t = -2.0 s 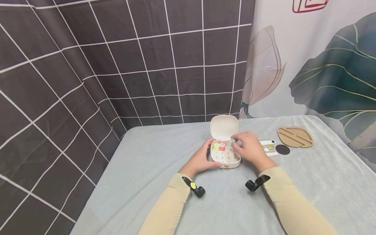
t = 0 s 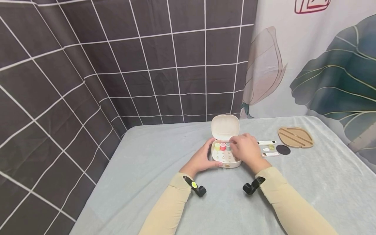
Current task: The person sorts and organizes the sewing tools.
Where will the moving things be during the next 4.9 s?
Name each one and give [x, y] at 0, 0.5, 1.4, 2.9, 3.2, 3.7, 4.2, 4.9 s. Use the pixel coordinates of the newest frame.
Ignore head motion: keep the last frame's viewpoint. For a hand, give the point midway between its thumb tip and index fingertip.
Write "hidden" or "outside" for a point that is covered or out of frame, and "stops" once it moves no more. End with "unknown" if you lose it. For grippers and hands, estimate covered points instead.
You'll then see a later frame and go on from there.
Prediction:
green thread spool: [252, 155] [252, 155] [253, 154] [234, 147] stops
right hand: [234, 143] [251, 139] [254, 153] [236, 148] [235, 147] [236, 146] [247, 135] [296, 134]

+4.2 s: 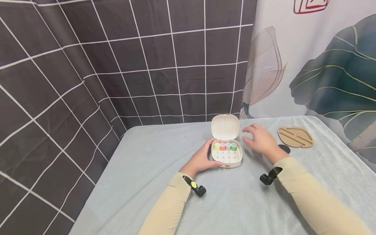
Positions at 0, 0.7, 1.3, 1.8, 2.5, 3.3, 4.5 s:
wooden tray insert: [295, 137] [292, 136] [292, 136] [286, 130] [254, 136] [236, 140] [224, 150]
right hand: [247, 135] [296, 134] [299, 135] [292, 128] [259, 132] [242, 136] [226, 148]

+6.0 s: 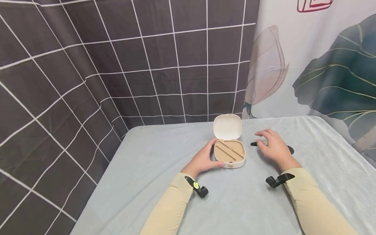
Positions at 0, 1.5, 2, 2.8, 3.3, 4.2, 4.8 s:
black and white thread snips: [258, 144] [262, 142] [260, 138] [255, 137] [247, 140] [230, 149] [226, 147]
right hand: [261, 137] [267, 142] [266, 138] [258, 138] [250, 141] [233, 150] [227, 148]

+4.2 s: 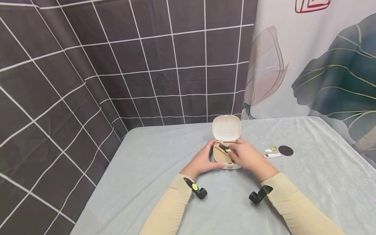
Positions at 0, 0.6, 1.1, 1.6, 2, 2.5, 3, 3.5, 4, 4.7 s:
white needle case: [273, 155] [273, 155] [273, 155] [273, 155] [273, 155] [273, 155] [270, 156] [269, 155] [252, 145] [234, 145]
right hand: [232, 151] [226, 149] [227, 149] [226, 150] [233, 143] [269, 147] [275, 158] [274, 157] [256, 148] [238, 148]

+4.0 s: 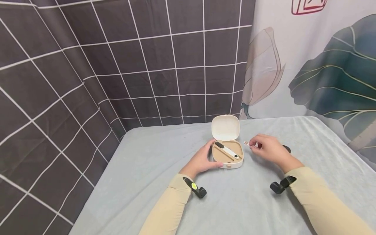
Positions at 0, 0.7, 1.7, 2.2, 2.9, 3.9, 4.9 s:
white needle case: [250, 144] [233, 145] stops
gold thimble ring: [272, 147] [272, 147] [272, 147] [272, 147] [271, 147] [267, 144] [242, 147]
right hand: [254, 147] [236, 147] [232, 145] [254, 138] [274, 145] [269, 146] [245, 147]

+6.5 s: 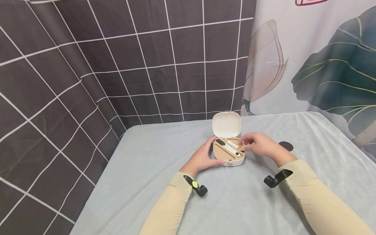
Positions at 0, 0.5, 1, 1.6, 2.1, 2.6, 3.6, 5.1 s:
small white needle threader: hidden hidden [266, 146] [263, 145] [251, 141] [241, 139] [235, 142] [237, 145]
right hand: [243, 145] [259, 138] [267, 147] [266, 147] [255, 142] [245, 142] [240, 143] [285, 148]

